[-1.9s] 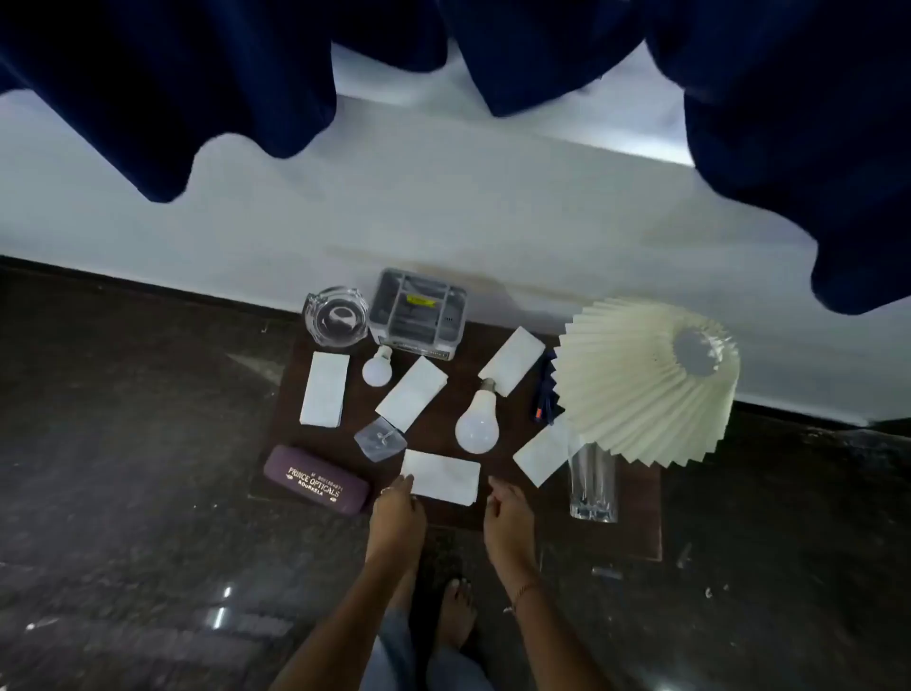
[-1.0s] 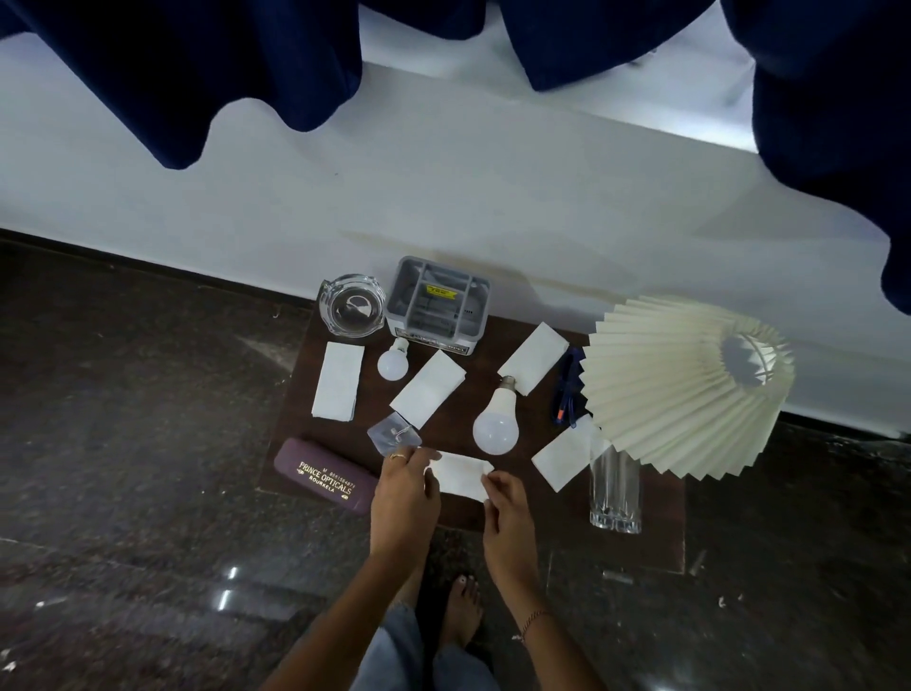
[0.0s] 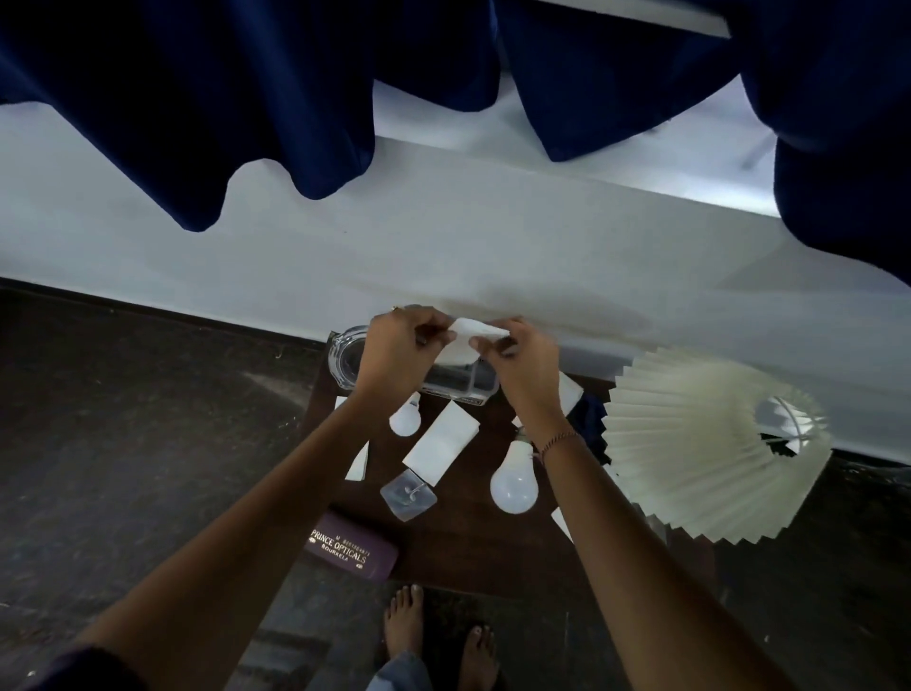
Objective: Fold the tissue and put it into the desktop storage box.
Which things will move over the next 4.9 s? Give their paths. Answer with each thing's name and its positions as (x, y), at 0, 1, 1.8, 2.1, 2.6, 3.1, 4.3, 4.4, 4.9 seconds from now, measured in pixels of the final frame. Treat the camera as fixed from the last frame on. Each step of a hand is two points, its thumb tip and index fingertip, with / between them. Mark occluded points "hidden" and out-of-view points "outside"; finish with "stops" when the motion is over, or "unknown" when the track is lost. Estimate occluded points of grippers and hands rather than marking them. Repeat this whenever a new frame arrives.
white folded tissue: (467, 339) (460, 316) (458, 313) (454, 321) stops
white folded tissue: (441, 443) (441, 443) (441, 443) (441, 443) (441, 443) (452, 441) (470, 413) (480, 382) (515, 347)
left hand: (447, 334)/(446, 323) (435, 316)/(438, 301) (433, 315)/(435, 313) (433, 318)/(432, 310) (430, 391)/(435, 392) (424, 434)/(446, 427) (468, 402)/(453, 398) (471, 382)/(456, 381) (494, 373)/(495, 354)
right hand: (472, 339)/(483, 324) (474, 316)/(468, 306) (476, 306)/(467, 303) (470, 321)/(467, 306) (485, 356)/(482, 356) (484, 442)/(471, 438) (475, 407)/(491, 375) (497, 386)/(512, 360) (543, 337)/(499, 342)

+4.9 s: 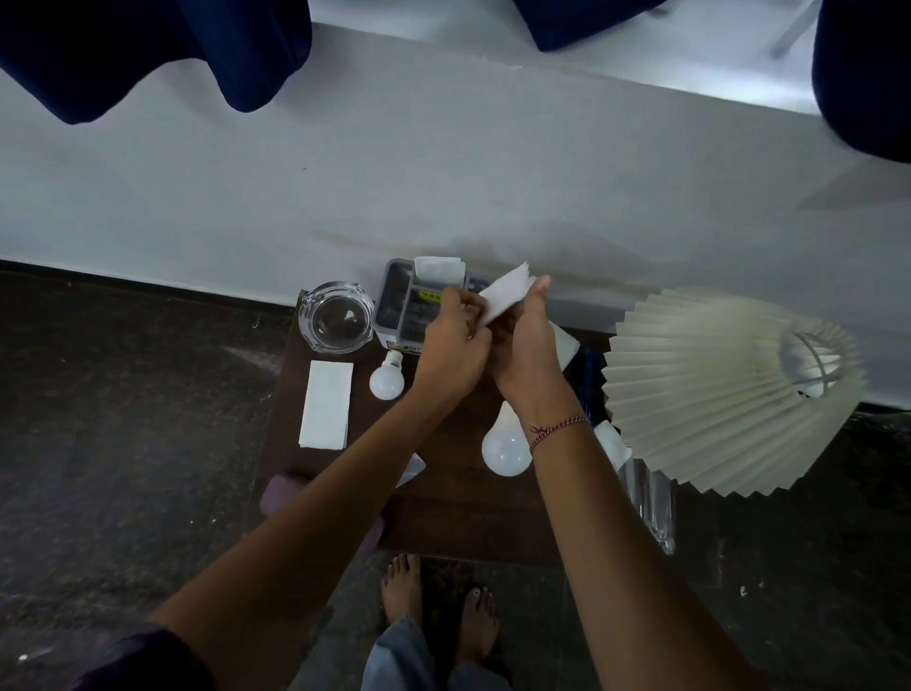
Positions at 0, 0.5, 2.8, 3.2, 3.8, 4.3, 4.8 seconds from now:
white folded tissue: (504, 293) (490, 277) (485, 318) stops
white folded tissue: (564, 346) (564, 346) (537, 325) (535, 357) (479, 342) (436, 337) (423, 273)
left hand: (482, 324)/(482, 303) (478, 312)/(500, 293) (538, 348)/(545, 356) (532, 380)/(527, 372) (481, 371)/(463, 361) (419, 337)/(402, 334) (411, 299)/(389, 300)
right hand: (535, 280)/(486, 291) (526, 270)/(473, 277) unknown

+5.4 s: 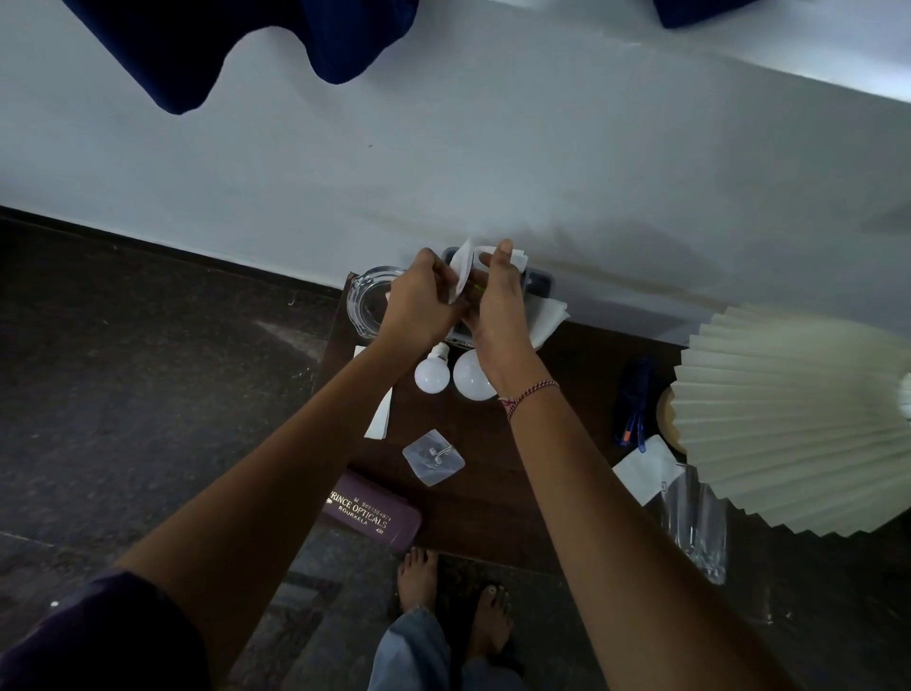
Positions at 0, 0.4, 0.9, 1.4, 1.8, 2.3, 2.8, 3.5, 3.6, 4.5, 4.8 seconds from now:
white folded tissue: (461, 269) (456, 267) (444, 262) stops
white folded tissue: (646, 470) (646, 470) (646, 470) (646, 470) (645, 485) (626, 489) (623, 488) (595, 492) (594, 492) (541, 461) (530, 394)
left hand: (465, 299)/(448, 279) (458, 291)/(436, 273) (532, 404)/(533, 399) (573, 462)/(574, 457) (574, 473)/(578, 464) (583, 484)/(591, 460) (592, 468)/(580, 456) (570, 477)/(560, 473) (572, 480)/(561, 473) (535, 464)/(522, 432) (513, 396)/(508, 383)
right hand: (501, 242)/(472, 256) (515, 253)/(486, 258) (574, 426)/(545, 414) (573, 488)/(567, 472) (578, 499)/(586, 475) (558, 521)/(582, 482) (548, 528)/(587, 480) (603, 537)/(593, 513) (599, 536)/(592, 509) (551, 487)/(588, 446) (515, 401)/(560, 341)

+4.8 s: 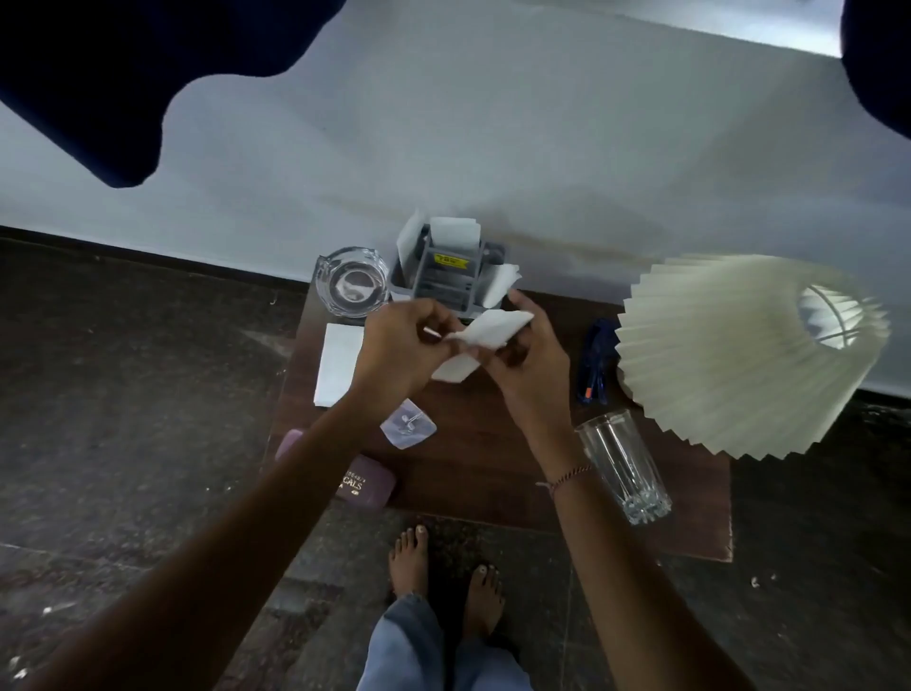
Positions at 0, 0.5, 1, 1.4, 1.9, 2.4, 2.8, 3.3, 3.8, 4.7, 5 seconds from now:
white folded tissue: (481, 342) (453, 238) (446, 253) (450, 258) (450, 258) (450, 256) (447, 281) (446, 281) (442, 271) stops
white folded tissue: (339, 365) (339, 365) (339, 365) (339, 365) (339, 365) (339, 365) (339, 365) (339, 365) (344, 359) (357, 325) (404, 316)
left hand: (466, 346)/(459, 332) (408, 233)/(401, 207) (390, 250)/(389, 261) (397, 269)/(386, 285) (401, 272)/(393, 278) (391, 268)/(386, 280) (397, 270)/(391, 279) (384, 269)/(375, 280) (356, 359)/(323, 347) (358, 347)/(352, 352) (398, 333)/(390, 334)
right hand: (469, 351)/(509, 295) (465, 251)/(466, 216) (458, 266)/(465, 233) (483, 275)/(500, 247) (505, 274)/(526, 235) (461, 248)/(486, 242) (461, 284)/(471, 274) (460, 284)/(469, 271) (460, 277)/(470, 254) (447, 294)/(456, 276) (411, 318)/(428, 274)

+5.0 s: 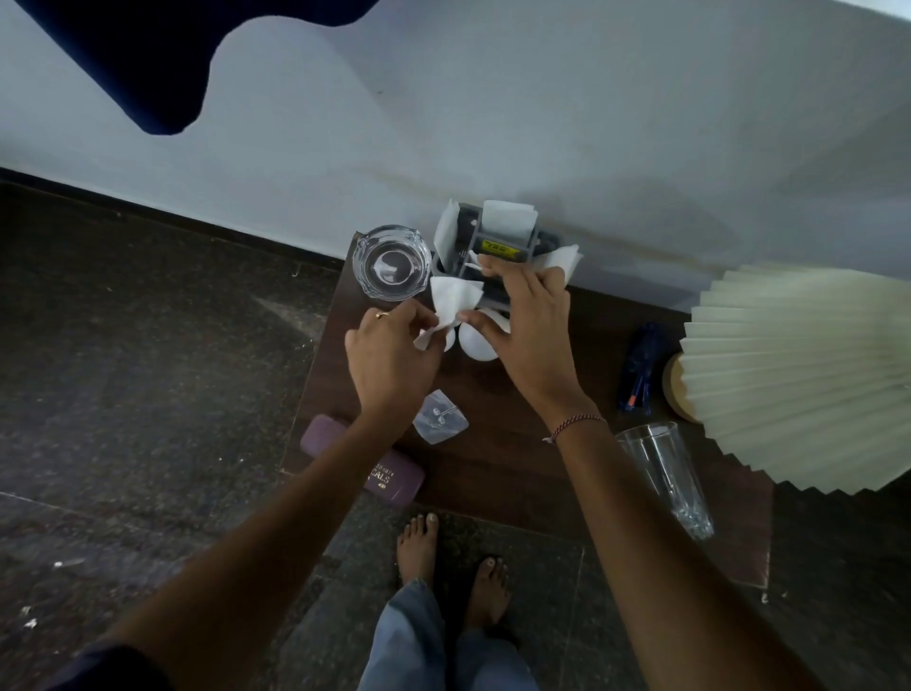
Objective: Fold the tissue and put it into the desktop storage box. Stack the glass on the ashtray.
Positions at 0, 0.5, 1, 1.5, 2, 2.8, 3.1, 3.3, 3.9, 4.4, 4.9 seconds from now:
white folded tissue: (451, 306) (513, 288) (507, 262) (496, 283) stops
clear drinking glass: (668, 479) (668, 479) (668, 479) (668, 479) (668, 479) (668, 479) (668, 479) (668, 479) (652, 460) (634, 470) (504, 385)
left hand: (442, 324)/(432, 324) (471, 300)/(472, 248) (466, 278)/(459, 210) (463, 279)/(457, 212) (456, 285)/(451, 217) (434, 358)/(442, 332) (509, 421)/(529, 412) (556, 450)/(579, 445) (618, 465)/(636, 468) (585, 444)/(599, 436) (464, 386)/(474, 348)
right hand: (460, 310)/(481, 263) (508, 283)/(520, 246) (511, 255)/(517, 225) (496, 284)/(493, 243) (497, 298)/(505, 263) (505, 384)/(512, 356) (565, 436)/(563, 408) (621, 460)/(620, 428) (637, 474)/(684, 435) (624, 464)/(655, 431) (514, 398)/(507, 348)

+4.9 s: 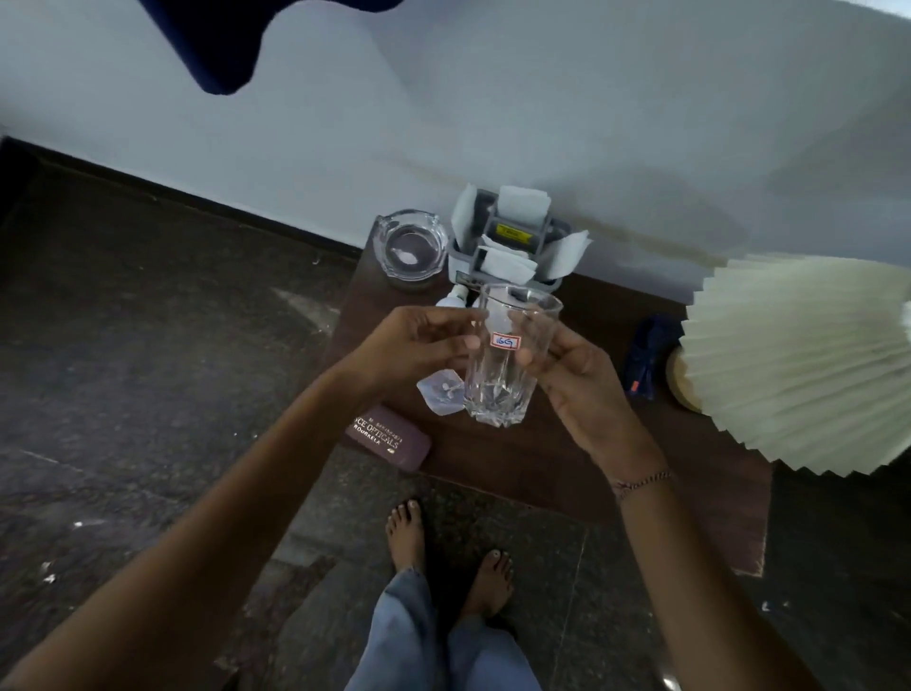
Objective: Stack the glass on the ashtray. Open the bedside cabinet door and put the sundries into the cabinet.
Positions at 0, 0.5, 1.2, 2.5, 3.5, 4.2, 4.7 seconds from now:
clear drinking glass: (508, 353) (399, 230) (403, 220) stops
dark wooden cabinet door: hidden hidden hidden hidden (410, 479) (397, 505) (351, 527)
dark wooden cabinet door: hidden hidden hidden hidden (612, 535) (619, 572) (628, 586)
left hand: (470, 349)/(482, 317) (382, 251)/(381, 189) (386, 248)/(382, 191) (411, 311)/(426, 290) (505, 520)/(503, 513) (462, 554)/(440, 566) (395, 631)/(403, 579)
right hand: (516, 360)/(512, 318) (401, 265)/(420, 179) (403, 244)/(414, 174) (471, 338)/(457, 294) (528, 522)/(520, 510) (544, 570)/(529, 604) (534, 599)/(535, 583)

